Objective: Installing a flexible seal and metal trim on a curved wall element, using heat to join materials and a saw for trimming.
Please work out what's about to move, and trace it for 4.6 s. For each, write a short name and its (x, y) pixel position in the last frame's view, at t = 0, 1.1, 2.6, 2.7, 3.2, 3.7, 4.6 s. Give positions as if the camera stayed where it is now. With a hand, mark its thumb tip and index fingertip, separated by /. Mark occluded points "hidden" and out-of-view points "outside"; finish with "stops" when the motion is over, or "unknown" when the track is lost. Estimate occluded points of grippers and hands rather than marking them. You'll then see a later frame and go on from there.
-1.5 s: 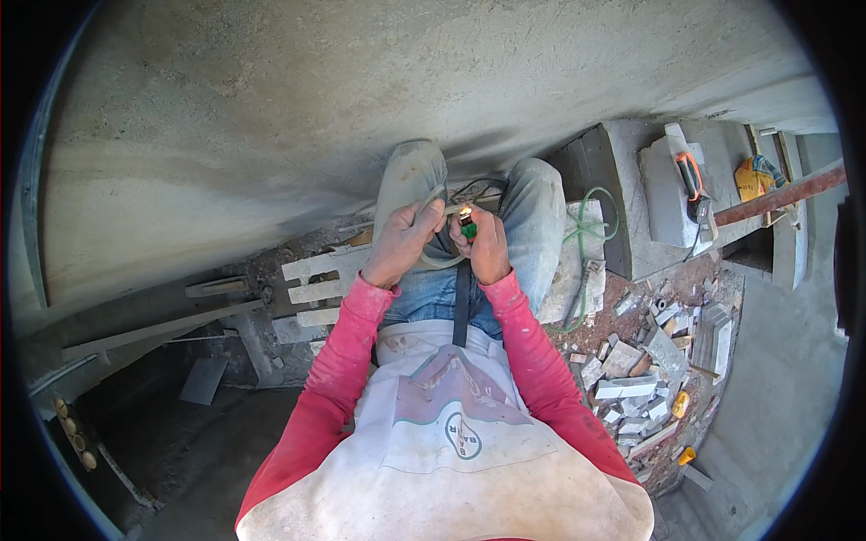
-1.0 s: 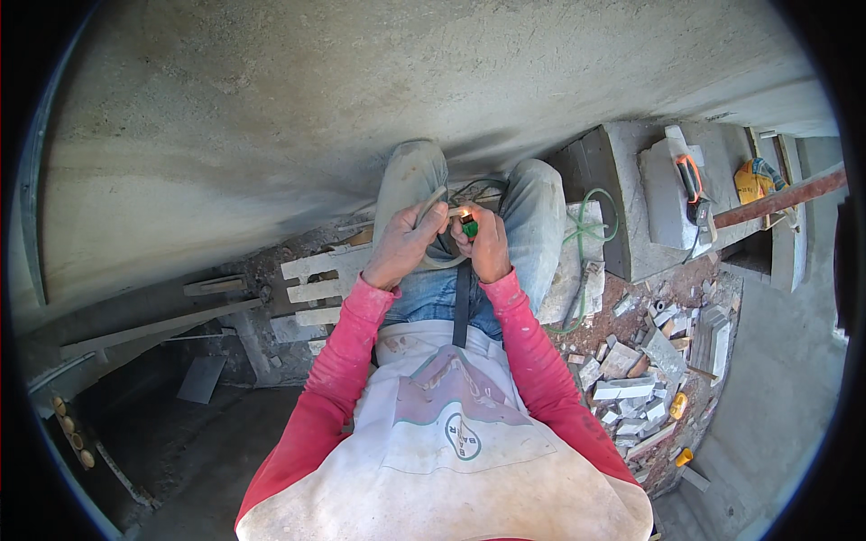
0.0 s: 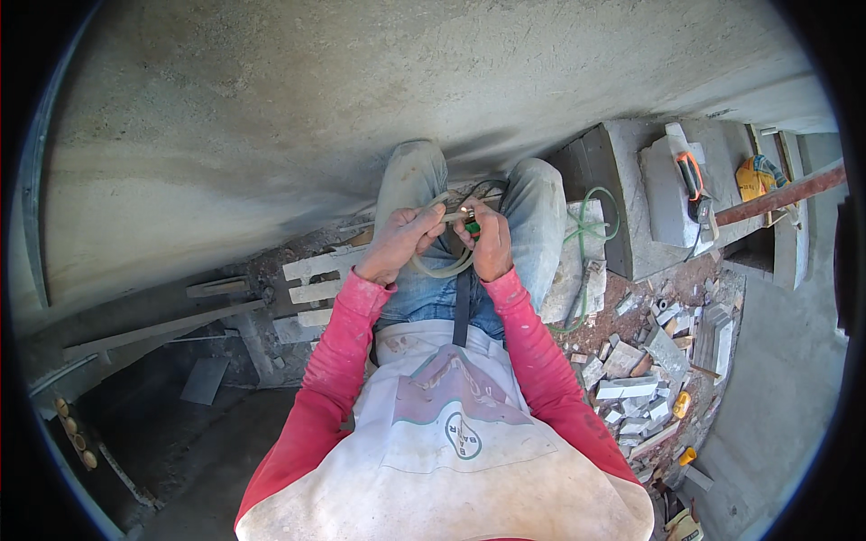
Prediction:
translucent greenish flexible hose: (440, 272) (444, 278) (500, 172) (497, 174) (494, 174) (498, 168) (483, 189)
left hand: (439, 201)/(425, 239) (406, 200)/(402, 236) (451, 213)/(457, 219) (453, 215)/(458, 225) (462, 218)/(463, 235) (454, 213)/(449, 242) (461, 224)/(464, 228)
right hand: (456, 236)/(463, 212) (565, 247)/(573, 248) (506, 240)/(509, 221) (498, 244)/(502, 226) (493, 246)/(497, 225) stops

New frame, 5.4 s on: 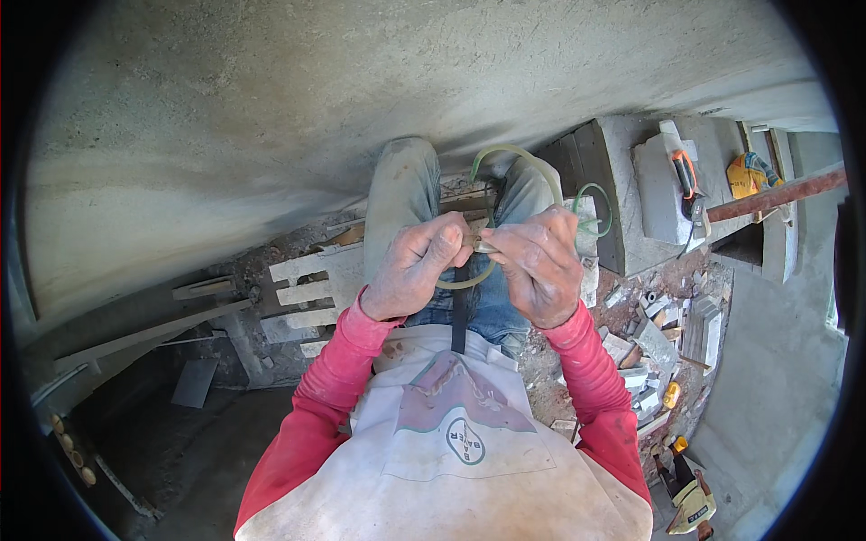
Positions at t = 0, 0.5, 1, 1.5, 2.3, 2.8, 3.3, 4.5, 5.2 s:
translucent greenish flexible hose: (514, 151) (491, 195) (509, 162) (490, 190) (499, 179) (498, 189) (503, 168) (514, 170) (497, 214)
left hand: (453, 224)/(455, 259) (462, 232)/(465, 234) (452, 229)/(453, 254) (451, 229)/(449, 262) (449, 226)/(451, 260) (453, 236)/(457, 255) (452, 236)/(457, 263) (450, 247)/(450, 240) (465, 253)/(454, 234)

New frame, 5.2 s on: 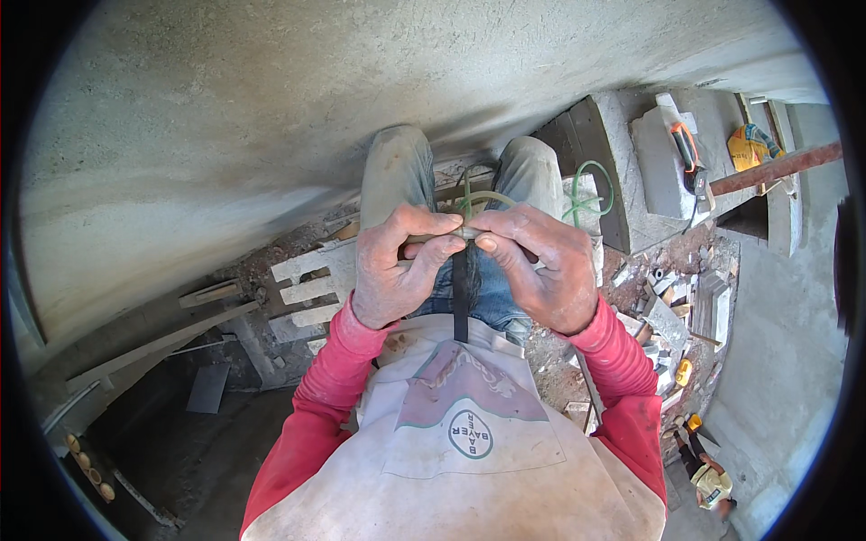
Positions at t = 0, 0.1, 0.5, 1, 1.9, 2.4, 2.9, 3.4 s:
translucent greenish flexible hose: (487, 197) (491, 187) (500, 166) (488, 196) (526, 161) (503, 244) (519, 173) (515, 169)
left hand: (457, 240)/(444, 221) (456, 233)/(447, 222) (451, 223)/(447, 236) (458, 228)/(451, 230) (493, 252)/(467, 239) (497, 217)/(535, 248) (517, 201)/(538, 207) (517, 211)/(539, 195)
right hand: (485, 242)/(483, 222) (487, 244)/(486, 222) (492, 243)/(491, 222) (493, 242)/(497, 221) (505, 256)/(508, 239) (541, 237)/(527, 220) (513, 250)/(542, 221) (533, 219)/(533, 213)

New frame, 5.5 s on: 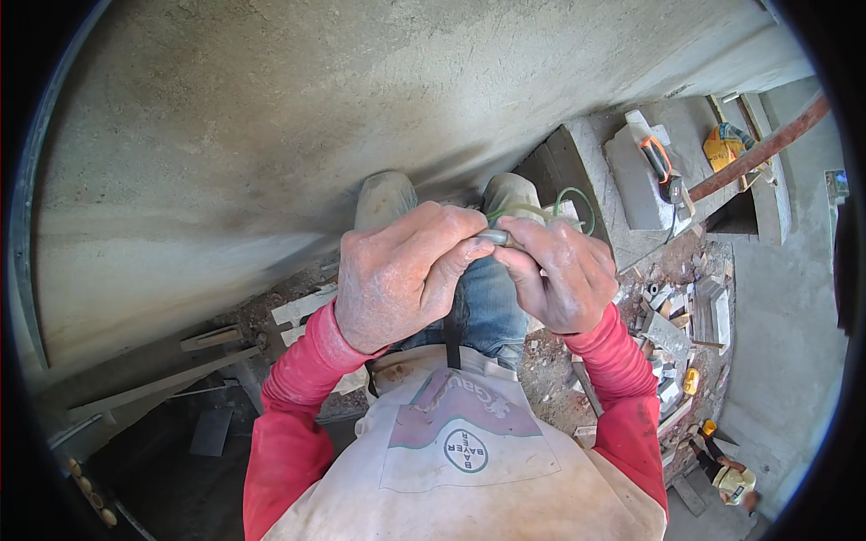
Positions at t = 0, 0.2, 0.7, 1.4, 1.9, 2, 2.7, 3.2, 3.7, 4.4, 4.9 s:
translucent greenish flexible hose: (503, 237) (497, 250) (493, 232) (482, 230) (479, 245) (476, 248) (462, 263) (471, 250) (491, 215) (459, 275) (443, 265)
left hand: (477, 238)/(470, 225) (476, 253)/(470, 238) (463, 230)/(449, 228) (459, 242)/(452, 236) (446, 250)/(437, 241) (443, 251)/(434, 244) (445, 272)/(441, 265) (434, 249)/(426, 247) (436, 287)/(428, 284) (438, 281)/(425, 275) (422, 269)/(410, 276)
right hand: (492, 249)/(511, 216) (486, 266)/(502, 237) (490, 251)/(505, 218) (481, 251)/(490, 226) (475, 270)/(480, 234) (476, 269)/(480, 233) (465, 281)/(469, 253) (465, 275)/(470, 237) (463, 296)/(460, 266) (455, 295)/(452, 261) (462, 272)/(460, 249)

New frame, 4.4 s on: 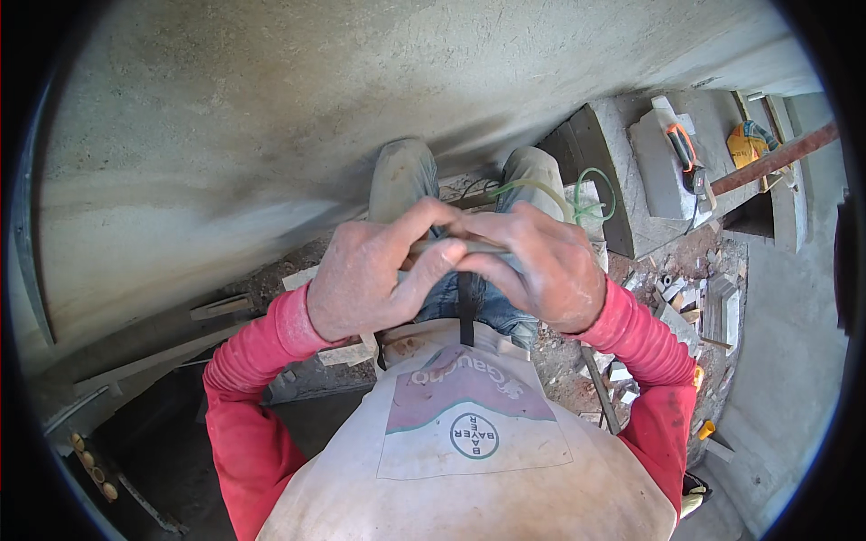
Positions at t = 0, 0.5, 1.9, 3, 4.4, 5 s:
translucent greenish flexible hose: (480, 246) (464, 234) (468, 224) (403, 249) (466, 209) (468, 238)
left hand: (458, 250)/(444, 244) (442, 237)/(429, 244) (454, 227)/(438, 229) (466, 49)/(407, 112) (446, 215)/(441, 208) (440, 237)/(447, 234)
right hand: (475, 267)/(474, 231) (483, 243)/(483, 218) (474, 238)/(480, 211) (485, 95)/(499, 63) (478, 227)/(490, 202) (474, 235)/(482, 252)

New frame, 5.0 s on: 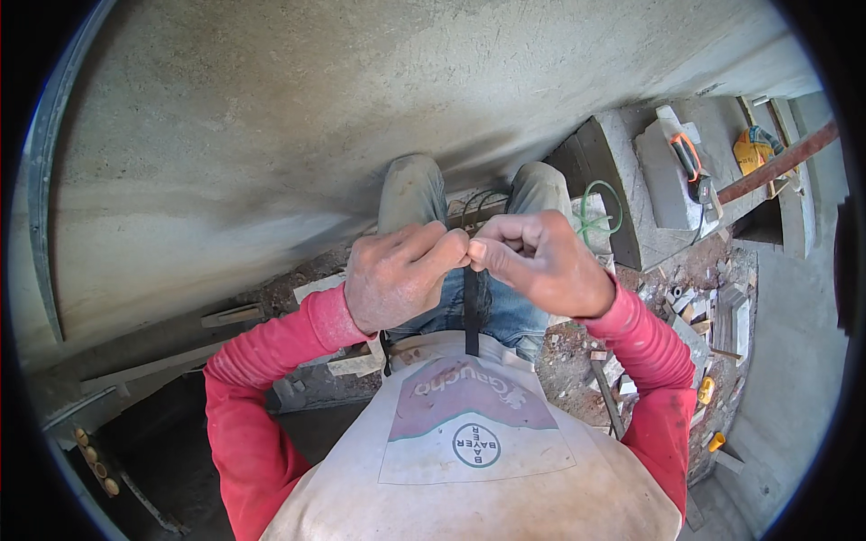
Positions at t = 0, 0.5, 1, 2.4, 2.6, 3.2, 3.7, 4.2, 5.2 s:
translucent greenish flexible hose: (470, 252) (469, 220) (469, 213) (473, 220) (477, 224) (517, 219) (476, 203) (468, 234) (454, 153)
left hand: (443, 250)/(449, 247) (460, 241)/(461, 203) (453, 223)/(444, 205) (441, 221)/(435, 220) (450, 233)/(444, 233) (437, 274)/(428, 275) (457, 198)/(446, 208) (461, 242)/(449, 237) (375, 133)/(359, 151)
right hand: (475, 249)/(483, 265) (493, 211)/(489, 203) (472, 229)/(476, 206) (471, 228)/(477, 212) (468, 234)/(468, 232) (447, 289)/(461, 271) (488, 224)/(495, 191) (482, 250)/(487, 224) (597, 272)/(603, 273)

